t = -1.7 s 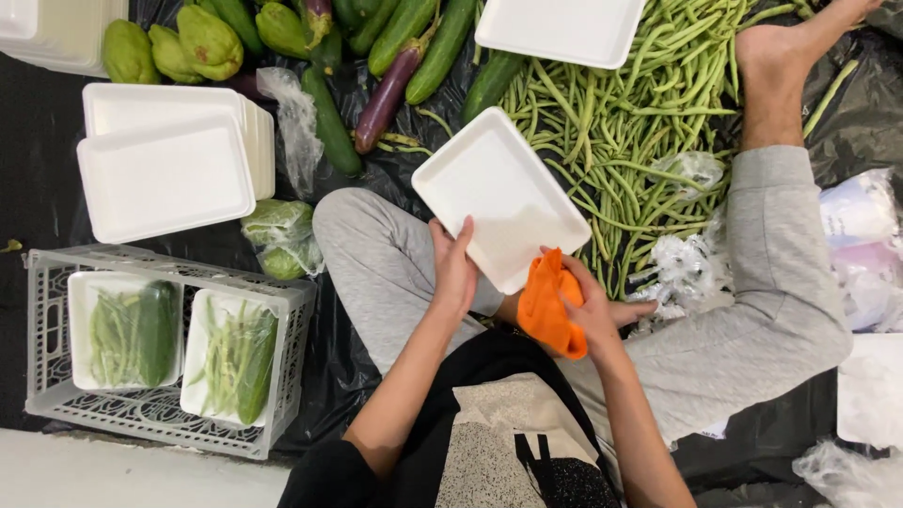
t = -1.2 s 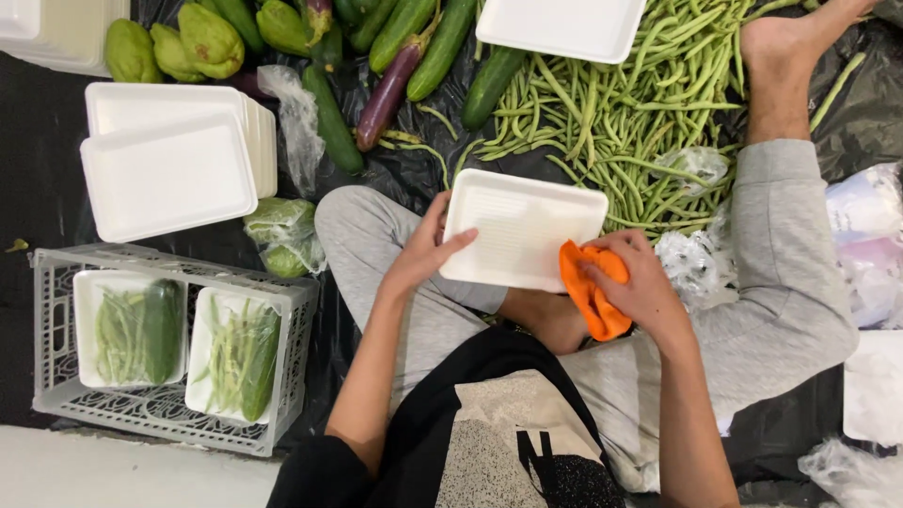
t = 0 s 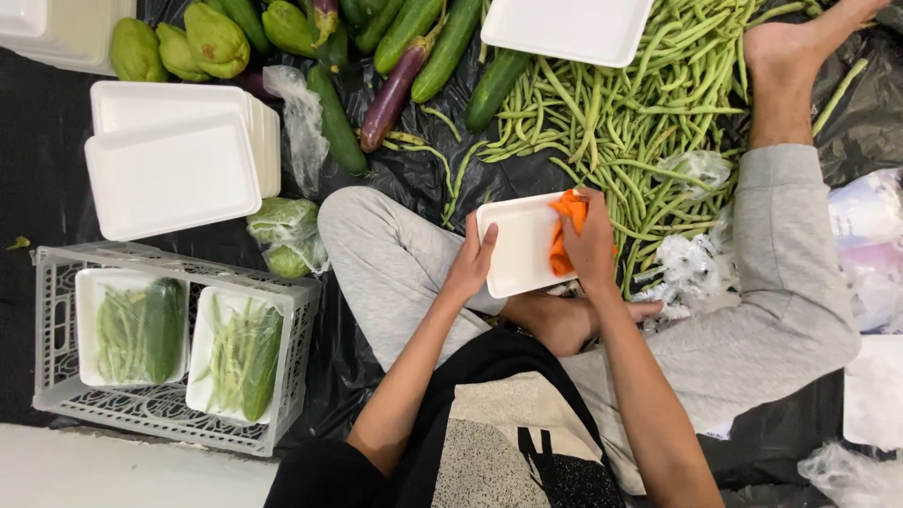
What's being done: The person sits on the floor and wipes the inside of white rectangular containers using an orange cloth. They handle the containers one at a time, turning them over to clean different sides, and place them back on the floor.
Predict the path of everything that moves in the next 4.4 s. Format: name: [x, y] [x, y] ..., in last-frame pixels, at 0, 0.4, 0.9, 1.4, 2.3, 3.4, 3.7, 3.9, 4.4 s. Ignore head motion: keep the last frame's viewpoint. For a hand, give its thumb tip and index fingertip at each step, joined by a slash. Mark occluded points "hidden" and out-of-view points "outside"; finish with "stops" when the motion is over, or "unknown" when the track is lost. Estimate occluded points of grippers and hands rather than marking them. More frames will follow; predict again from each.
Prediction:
white foam tray: [531, 243] [536, 243] [535, 243] [538, 242] [533, 244] [540, 248] [537, 232] [538, 213] [516, 204]
orange cloth: [566, 233] [516, 241] [567, 238] [515, 242] [509, 243] [521, 257] [597, 247] [596, 240] [503, 250]
left hand: [495, 224]/[493, 209] [491, 220]/[489, 205] [495, 226]/[493, 212] [485, 222]/[490, 211] [485, 221]/[486, 207] [491, 226]/[490, 212] [500, 228]/[479, 207] [496, 227]/[489, 206] [483, 209]/[475, 202]
right hand: [561, 214]/[576, 193] [508, 233]/[517, 206] [561, 226]/[564, 213] [496, 241]/[494, 223] [495, 242]/[496, 224] [512, 267]/[511, 235] [594, 247]/[616, 213] [589, 240]/[611, 217] [507, 267]/[496, 241]

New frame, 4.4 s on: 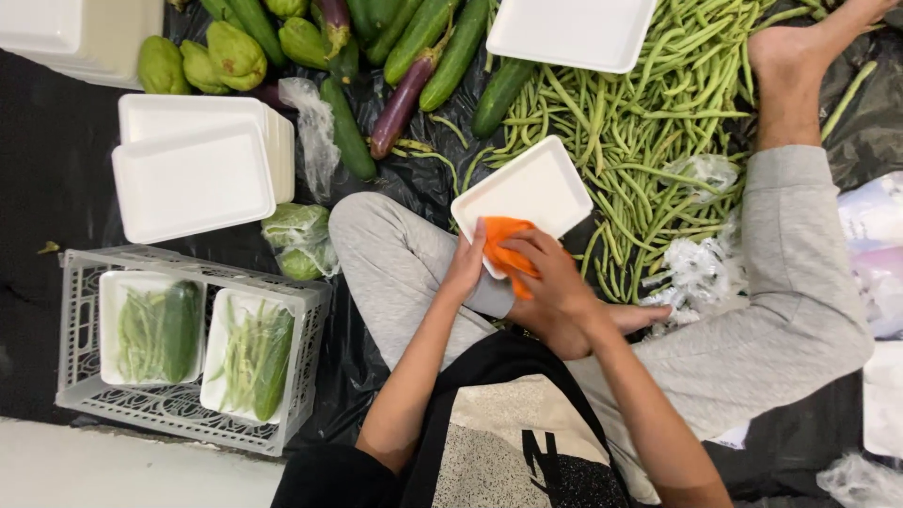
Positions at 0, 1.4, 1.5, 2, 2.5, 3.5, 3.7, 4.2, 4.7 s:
white foam tray: [522, 206] [536, 186] [538, 187] [541, 200] [543, 209] [537, 206] stops
orange cloth: [509, 251] [566, 300] stops
white foam tray: [570, 25] [570, 25] [570, 25] [570, 25] [570, 25] [566, 37] [536, 47] [467, 72] [457, 73]
left hand: [489, 211]/[482, 205] [487, 211]/[457, 172] [477, 204]/[458, 172] [471, 200]/[459, 168] [483, 207]/[471, 175] [476, 193]/[474, 204] [475, 192]/[473, 203] [464, 185]/[455, 165] [474, 190]/[463, 185]
right hand: [514, 269]/[503, 243] [580, 219]/[597, 198] [577, 222]/[595, 201] [580, 228]/[589, 218] [580, 236]/[604, 215] [626, 71]/[624, 75] [606, 72]/[604, 72] [548, 53]/[546, 40] [553, 279]/[562, 258]

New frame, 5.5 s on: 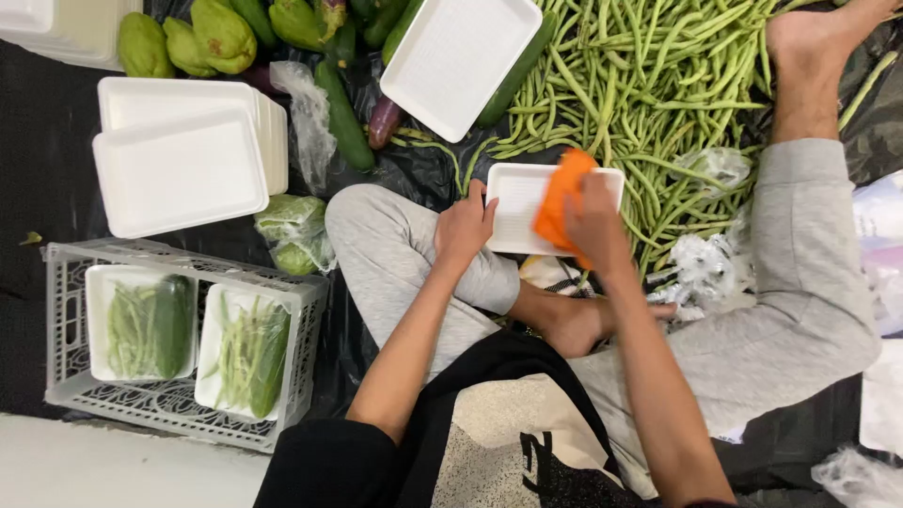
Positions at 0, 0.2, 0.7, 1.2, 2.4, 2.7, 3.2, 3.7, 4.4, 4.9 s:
orange cloth: [567, 206] [511, 207] [580, 205] [518, 213] [567, 227] [567, 212] [590, 215] [506, 223] [527, 218] [586, 206]
left hand: [494, 199]/[482, 195] [488, 200]/[475, 191] [485, 198]/[476, 172] stops
right hand: [563, 195]/[574, 181] [501, 199]/[503, 184] [588, 194]/[585, 182] [502, 206]/[501, 189] [571, 235]/[564, 207] [559, 210]/[563, 187] [579, 225]/[584, 197] [502, 252]/[497, 241] [517, 243]/[519, 228] [570, 208]/[571, 191]

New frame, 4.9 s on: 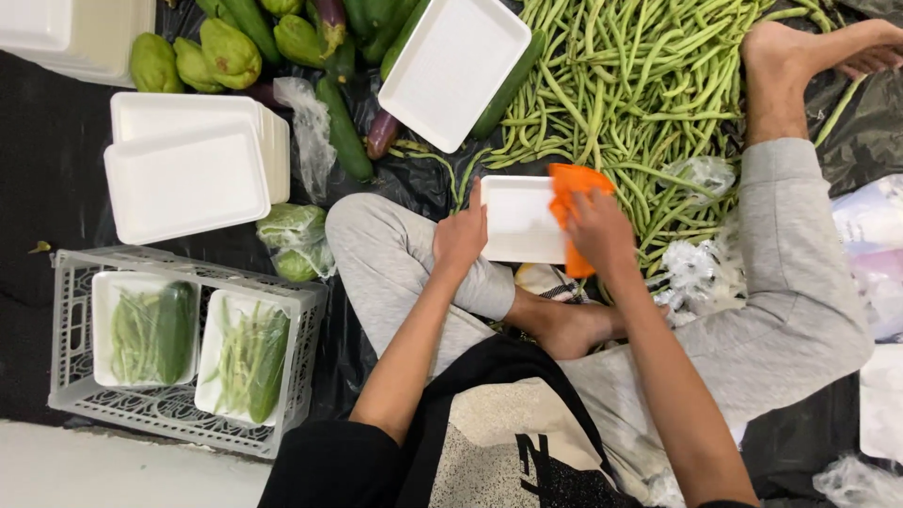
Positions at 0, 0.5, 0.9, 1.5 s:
white foam tray: [540, 220] [539, 219] [530, 212] [522, 198]
orange cloth: [577, 212] [540, 268] [569, 282] [599, 290]
left hand: [480, 208]/[474, 179] [495, 208]/[480, 215] [487, 198]/[485, 214] [488, 195]/[470, 177]
right hand: [562, 214]/[563, 198] [539, 275]/[536, 255] [575, 271]/[574, 260] [620, 250]/[624, 249]

